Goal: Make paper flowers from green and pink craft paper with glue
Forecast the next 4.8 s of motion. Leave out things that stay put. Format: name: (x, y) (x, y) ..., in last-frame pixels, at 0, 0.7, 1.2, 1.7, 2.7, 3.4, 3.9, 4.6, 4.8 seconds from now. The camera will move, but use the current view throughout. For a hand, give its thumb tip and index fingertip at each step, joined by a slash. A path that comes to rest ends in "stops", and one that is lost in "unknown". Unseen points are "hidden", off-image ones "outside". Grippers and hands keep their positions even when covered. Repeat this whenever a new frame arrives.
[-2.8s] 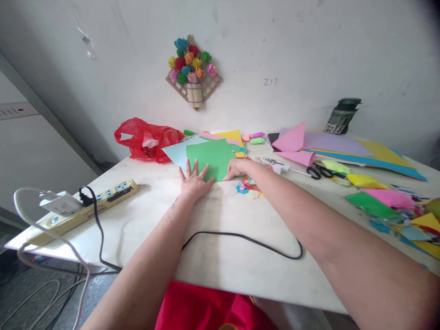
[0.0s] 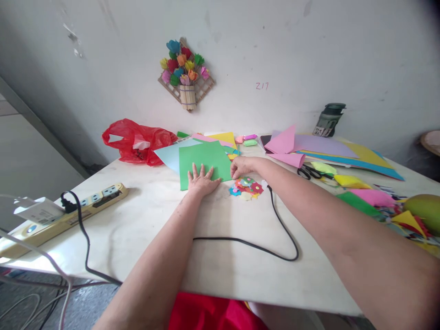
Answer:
green paper sheet: (204, 163) (204, 163) (203, 162) (204, 162) (204, 163) (205, 162) (206, 158) (216, 156) (211, 156)
right hand: (235, 179)/(232, 178) (235, 179)/(234, 177) (222, 176)/(217, 174) (218, 181)/(211, 182) (216, 186)/(211, 185) (214, 176)/(213, 178) (204, 171)/(203, 177) (211, 167)/(212, 171) (216, 165)/(214, 169)

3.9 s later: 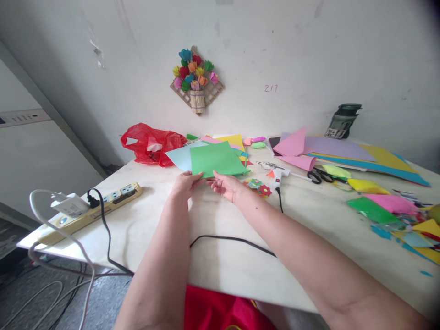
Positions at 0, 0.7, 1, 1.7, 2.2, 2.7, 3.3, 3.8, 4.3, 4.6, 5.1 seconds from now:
green paper sheet: (215, 159) (224, 158) (220, 158) (222, 159) (224, 158) (227, 160) (225, 160) (215, 156) stops
left hand: (204, 175)/(199, 172) (210, 168)/(212, 171) (209, 169)/(212, 170) (211, 169)/(212, 171) (207, 167)/(209, 168) (205, 168)/(209, 169) (199, 167)/(206, 168) (196, 162)/(202, 166) (206, 164)/(207, 168) (213, 167)/(211, 170) (212, 166)/(210, 171)
right hand: (213, 172)/(212, 178) (219, 168)/(220, 172) (224, 166)/(223, 171) (219, 169)/(221, 172) (224, 166)/(224, 171) (219, 168)/(220, 173) (218, 168)/(218, 173) (227, 165)/(226, 170) stops

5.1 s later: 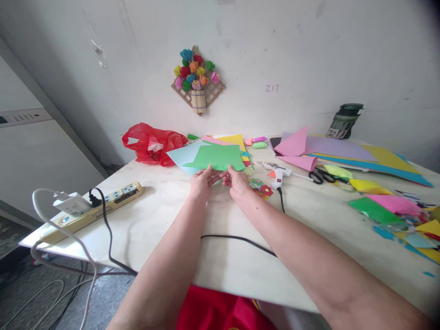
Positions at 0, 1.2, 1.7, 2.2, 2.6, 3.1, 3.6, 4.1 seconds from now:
white hot glue gun: (278, 172) (278, 172) (278, 172) (278, 172) (278, 172) (277, 169) (283, 166) (278, 155)
left hand: (213, 166)/(211, 171) (206, 171)/(210, 170) (209, 174)/(214, 173) (210, 175)/(214, 173) (212, 175)/(217, 174) (213, 171)/(215, 172) (212, 170)/(214, 171) (212, 175)/(213, 172)
right hand: (229, 165)/(225, 171) (226, 168)/(226, 170) (228, 168)/(227, 169) (228, 168)/(227, 170) (236, 168)/(237, 169) (272, 174)/(282, 182) (278, 167)/(279, 169) (265, 164)/(268, 162)

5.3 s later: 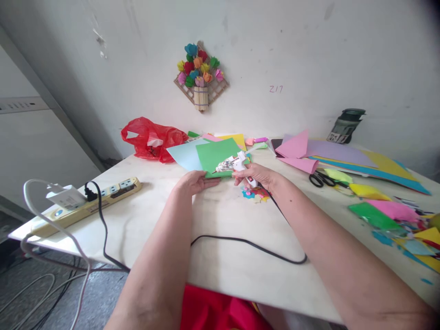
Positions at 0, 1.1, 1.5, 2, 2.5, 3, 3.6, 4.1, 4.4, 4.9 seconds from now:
white hot glue gun: (236, 164) (232, 165) (231, 166) (231, 166) (231, 166) (234, 166) (240, 165) (245, 163) (249, 163) (256, 162)
right hand: (233, 175)/(236, 177) (229, 177)/(233, 179) (229, 177)/(232, 179) (228, 178)/(231, 179) (228, 177)/(234, 181) (230, 178)/(239, 181) (236, 177)/(247, 179) (244, 176)/(251, 177) (248, 176)/(255, 176) (253, 175)/(263, 178)

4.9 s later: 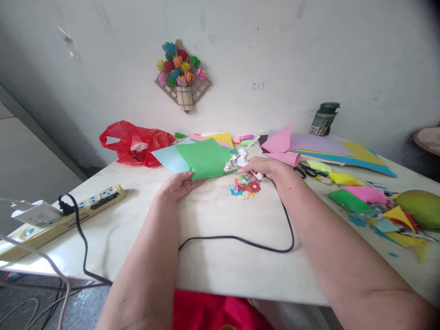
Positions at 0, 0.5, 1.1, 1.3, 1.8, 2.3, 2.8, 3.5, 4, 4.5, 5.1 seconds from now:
green paper sheet: (203, 159) (204, 158) (205, 159) (205, 158) (206, 157) (206, 156) (210, 156) (213, 158) stops
white hot glue gun: (240, 160) (244, 160) (248, 159) (248, 158) (258, 151) (254, 162) (257, 165) stops
left hand: (193, 174)/(197, 167) (193, 174)/(196, 167) (193, 174)/(196, 167) (192, 174)/(196, 167) (191, 173)/(194, 169) (191, 172)/(197, 170) (194, 173)/(199, 170) (203, 176)/(206, 176) (203, 176)/(207, 175) stops
right hand: (240, 173)/(249, 175) (243, 172)/(251, 172) (243, 170)/(254, 170) (245, 169)/(255, 168) (259, 163)/(261, 162) (261, 170)/(260, 163) (214, 167)/(216, 172) (214, 168)/(217, 173) (212, 173)/(214, 174) stops

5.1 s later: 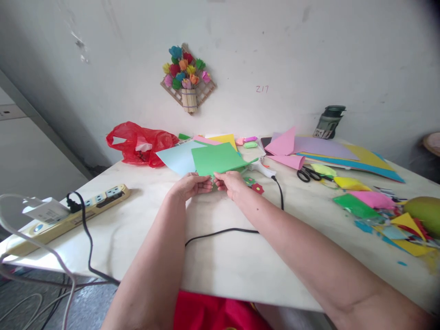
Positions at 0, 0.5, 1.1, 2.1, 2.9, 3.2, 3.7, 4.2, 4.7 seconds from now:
green paper sheet: (217, 159) (217, 159) (217, 158) (214, 158) (212, 158) (219, 157) (223, 157) (228, 157) (228, 157)
left hand: (209, 179)/(210, 180) (208, 176)/(209, 177) (210, 170)/(208, 172) (209, 169)/(208, 171) (209, 168)/(209, 170) (205, 165)/(208, 172) stops
right hand: (214, 172)/(218, 176) (218, 168)/(220, 174) (219, 166)/(220, 172) (227, 161)/(224, 168) (229, 161)/(224, 168) (229, 160)/(226, 168) (221, 165)/(222, 170) stops

